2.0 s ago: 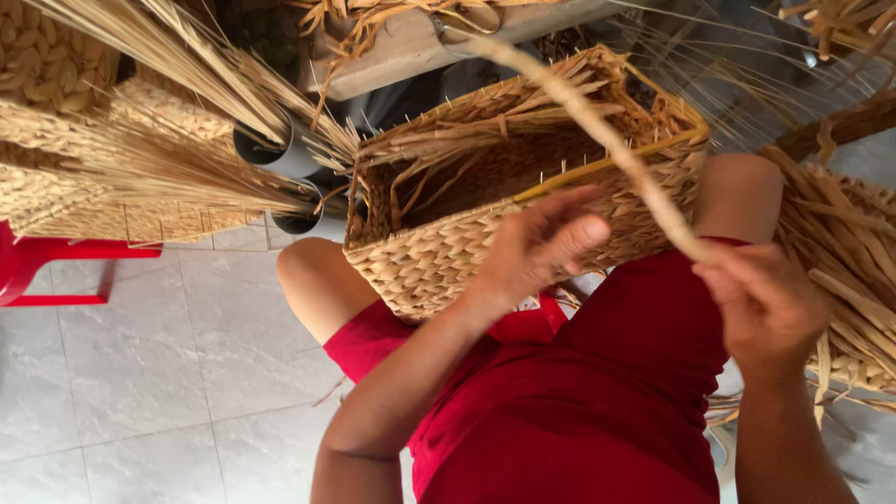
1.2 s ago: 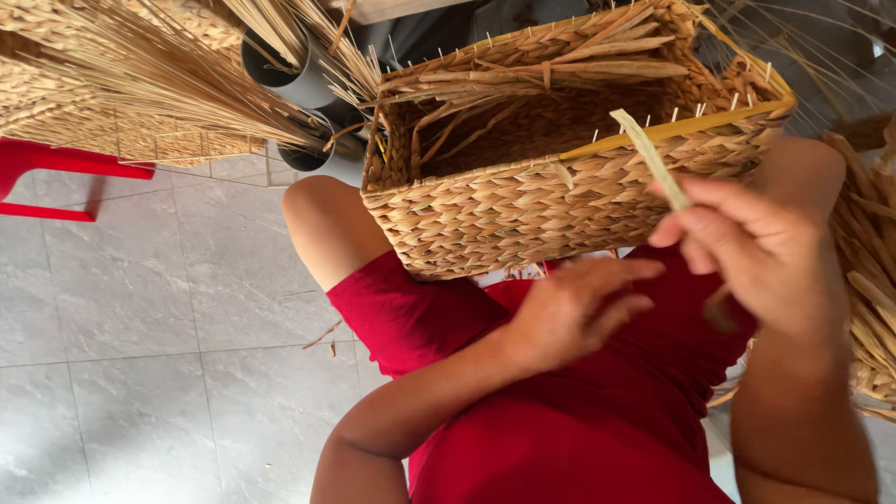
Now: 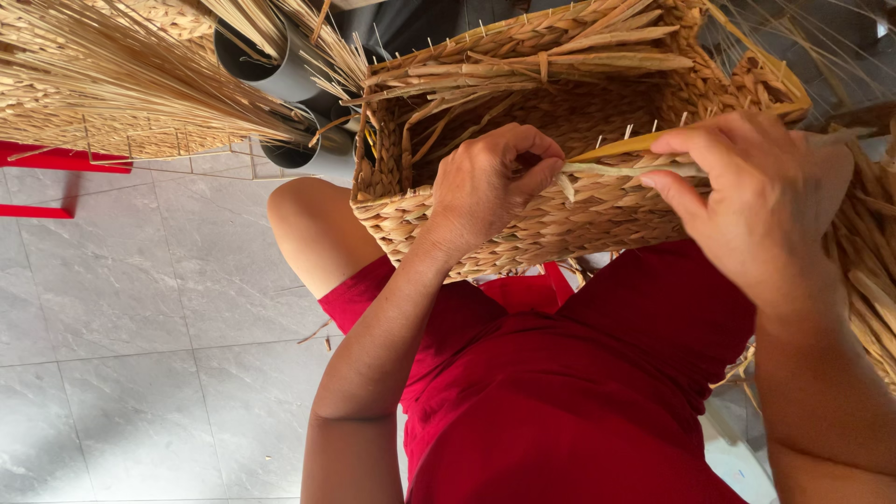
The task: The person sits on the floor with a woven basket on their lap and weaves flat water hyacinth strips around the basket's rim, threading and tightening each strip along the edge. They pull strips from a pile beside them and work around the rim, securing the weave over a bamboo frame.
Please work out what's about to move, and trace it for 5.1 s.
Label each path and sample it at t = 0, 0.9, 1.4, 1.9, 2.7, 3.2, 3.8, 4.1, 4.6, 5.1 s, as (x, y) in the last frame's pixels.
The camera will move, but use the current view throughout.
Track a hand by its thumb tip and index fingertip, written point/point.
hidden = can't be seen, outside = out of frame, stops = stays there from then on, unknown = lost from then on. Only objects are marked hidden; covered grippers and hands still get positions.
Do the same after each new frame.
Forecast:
flat water hyacinth strip: (686, 167) (618, 166) (619, 103) (615, 22) (592, 54) (593, 61) (592, 75) (588, 79) (576, 66) (567, 96)
left hand: (559, 164)/(553, 160) (564, 158)/(553, 154) (562, 166)/(561, 159) (564, 162)/(555, 153) (560, 159)/(549, 155) (563, 163)/(551, 160) (566, 192)/(551, 171) (564, 191)/(542, 161) (559, 168)/(551, 161) (560, 160)/(549, 165)
right hand: (642, 180)/(661, 149) (608, 168)/(624, 156) (650, 103)/(609, 87) outside/(630, 12) (583, 45)/(574, 63) (589, 61)/(581, 70) (586, 63)/(578, 74) (583, 67)/(573, 81) (587, 80)/(588, 67) (565, 197)/(576, 193)

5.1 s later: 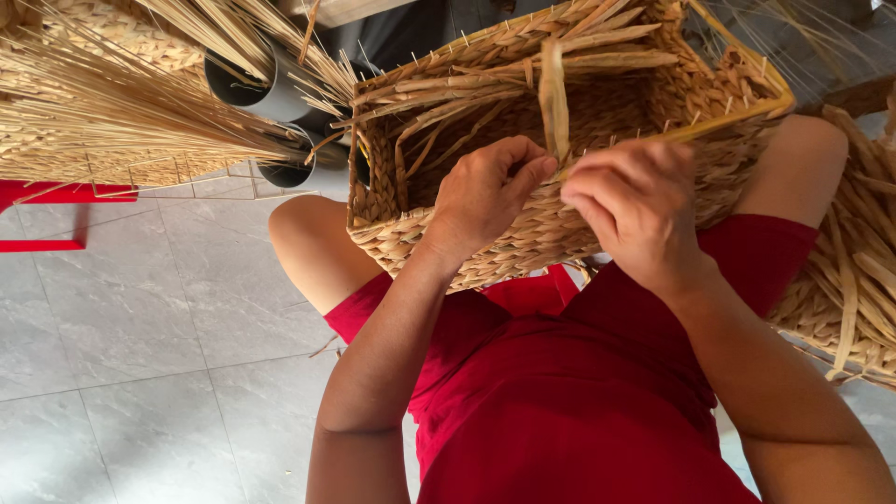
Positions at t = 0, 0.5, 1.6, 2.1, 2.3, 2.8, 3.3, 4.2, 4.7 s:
flat water hyacinth strip: (554, 98) (589, 289) (582, 45) (593, 41) (578, 53) (570, 56) (570, 70) (561, 84) (583, 215)
left hand: (552, 163)/(542, 168) (555, 157)/(545, 164) (570, 177)/(553, 165) (562, 155)/(551, 156) (557, 154)/(547, 154) (558, 156)/(543, 155) (556, 188)/(540, 156) (555, 162)/(548, 152) (557, 156)/(546, 153)
right hand: (560, 198)/(570, 194) (582, 229)/(563, 211) unknown

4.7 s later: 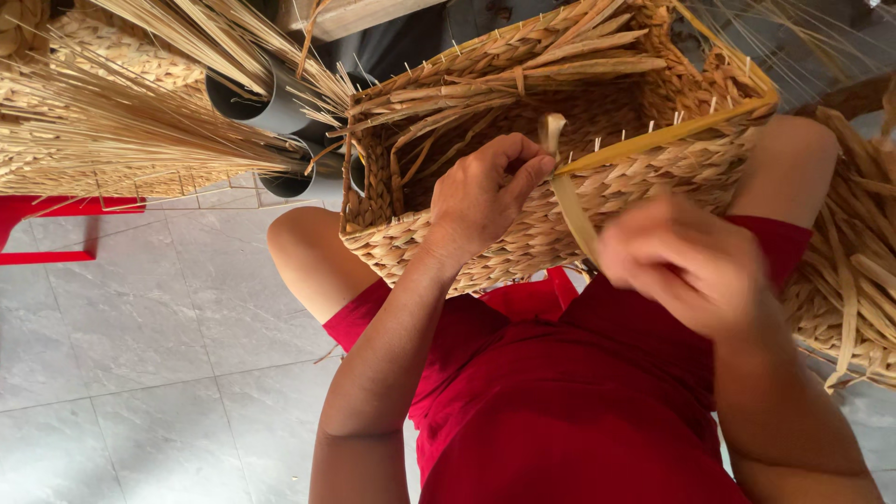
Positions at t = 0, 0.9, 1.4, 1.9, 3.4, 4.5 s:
flat water hyacinth strip: (577, 221) (739, 217) (547, 55) (598, 38) (560, 96) (743, 232)
left hand: (551, 163)/(540, 160) (557, 189)/(562, 168) (556, 177)/(556, 164) (579, 171)/(571, 156) (556, 157)/(549, 162) (560, 177)/(561, 161)
right hand: (617, 268)/(626, 271) (676, 200)/(657, 194) unknown

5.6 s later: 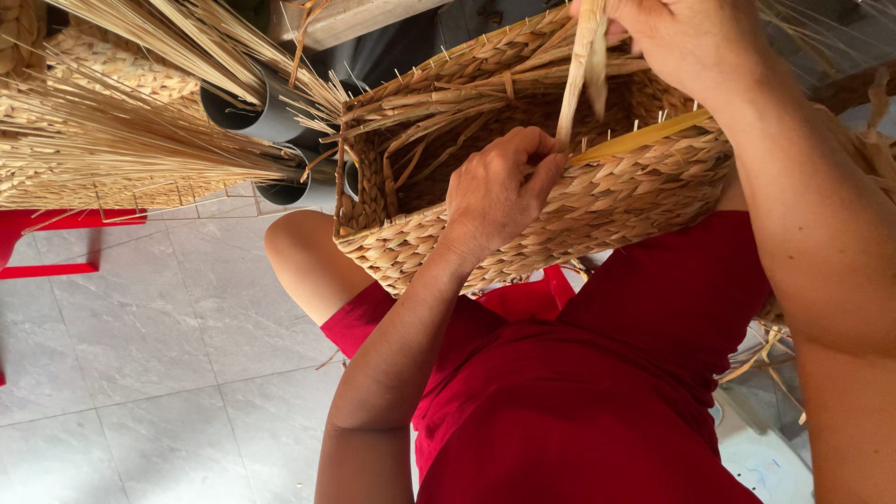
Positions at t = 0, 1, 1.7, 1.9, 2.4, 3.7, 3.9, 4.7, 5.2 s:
flat water hyacinth strip: (585, 42) (570, 95) (635, 220) (669, 261) (729, 153) (610, 31) (604, 40) (588, 71) (583, 97)
left hand: (562, 163)/(551, 158) (561, 163)/(549, 154) (563, 159)/(549, 163) (566, 155)/(551, 160) (566, 158)/(552, 149) (586, 167)/(574, 148) (586, 167)/(569, 153) (585, 175)/(559, 162) (582, 176)/(560, 155)

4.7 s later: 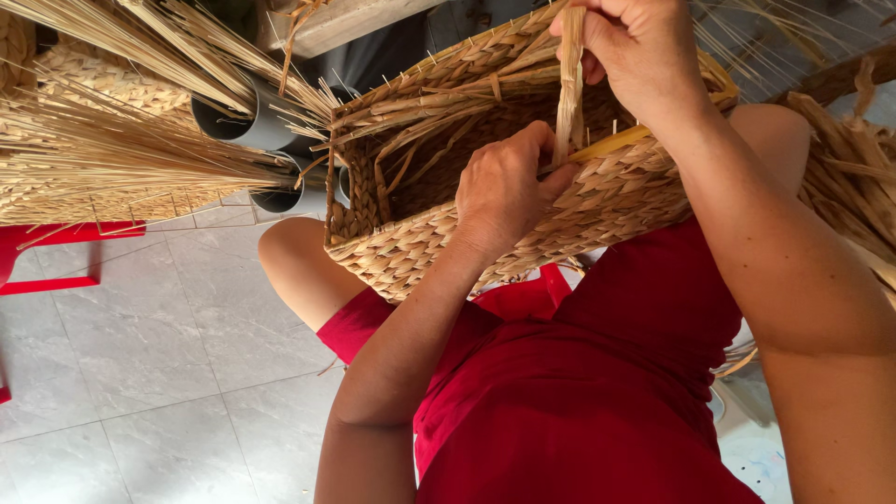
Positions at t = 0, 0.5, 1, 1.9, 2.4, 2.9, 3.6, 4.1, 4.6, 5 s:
rectangular woven basket: (529, 150) (528, 151) (529, 149) (527, 149) (528, 149) (523, 147) (520, 149) (499, 164) (482, 181) (481, 183)
flat water hyacinth strip: (570, 70) (566, 96) (562, 111) (635, 246) (676, 272) (662, 59) (519, 106) (519, 106) (505, 160) (509, 118)
left hand: (575, 173)/(549, 161) (572, 174)/(550, 154) (556, 154)/(549, 158) (562, 146)/(553, 155) (562, 173)/(566, 152) (580, 166)/(567, 157) (520, 185)/(502, 139) (487, 199)/(476, 185) (544, 213)/(528, 195) (537, 191)/(524, 189)
right hand: (571, 13)/(555, 36) (556, 61)/(549, 72) (610, 140)/(603, 135) (605, 201)/(595, 190) (613, 227)/(608, 221) (602, 99)/(591, 88) (678, 99)/(688, 71) (672, 113)/(672, 96) (646, 166)/(650, 150) (706, 191)/(717, 160)

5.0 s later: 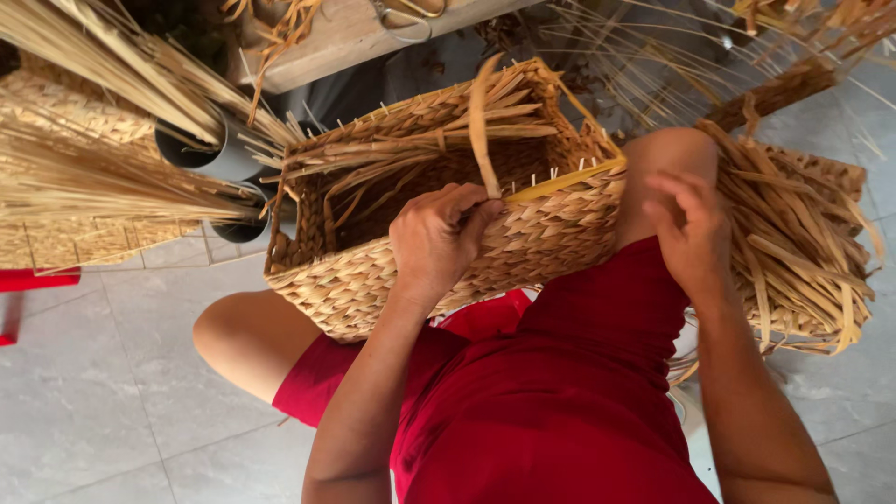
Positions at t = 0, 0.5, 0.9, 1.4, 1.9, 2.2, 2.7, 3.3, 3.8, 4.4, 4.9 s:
flat water hyacinth strip: (479, 126) (447, 116) (468, 138) (456, 130) (463, 142) (489, 155) (503, 166) (502, 180) (502, 176) (557, 273) (611, 276)
left hand: (502, 203)/(490, 203) (484, 184)/(477, 183) (506, 201)/(494, 201) (503, 205)/(491, 203) (498, 216)/(490, 210) (499, 225)/(488, 204) (510, 237)/(495, 224) (508, 241)/(487, 220) (503, 218)/(493, 219) (503, 217)/(491, 225) (504, 219)/(492, 214)
right hand: (645, 203)/(651, 175) (673, 156)/(689, 165) (678, 115)/(684, 111) (644, 164)/(630, 159) (553, 154)/(538, 125) (475, 108)/(471, 115) (496, 136)/(488, 147) (498, 159)/(492, 173) (531, 234)/(532, 214) (612, 315)/(604, 304) (566, 271)/(561, 266)

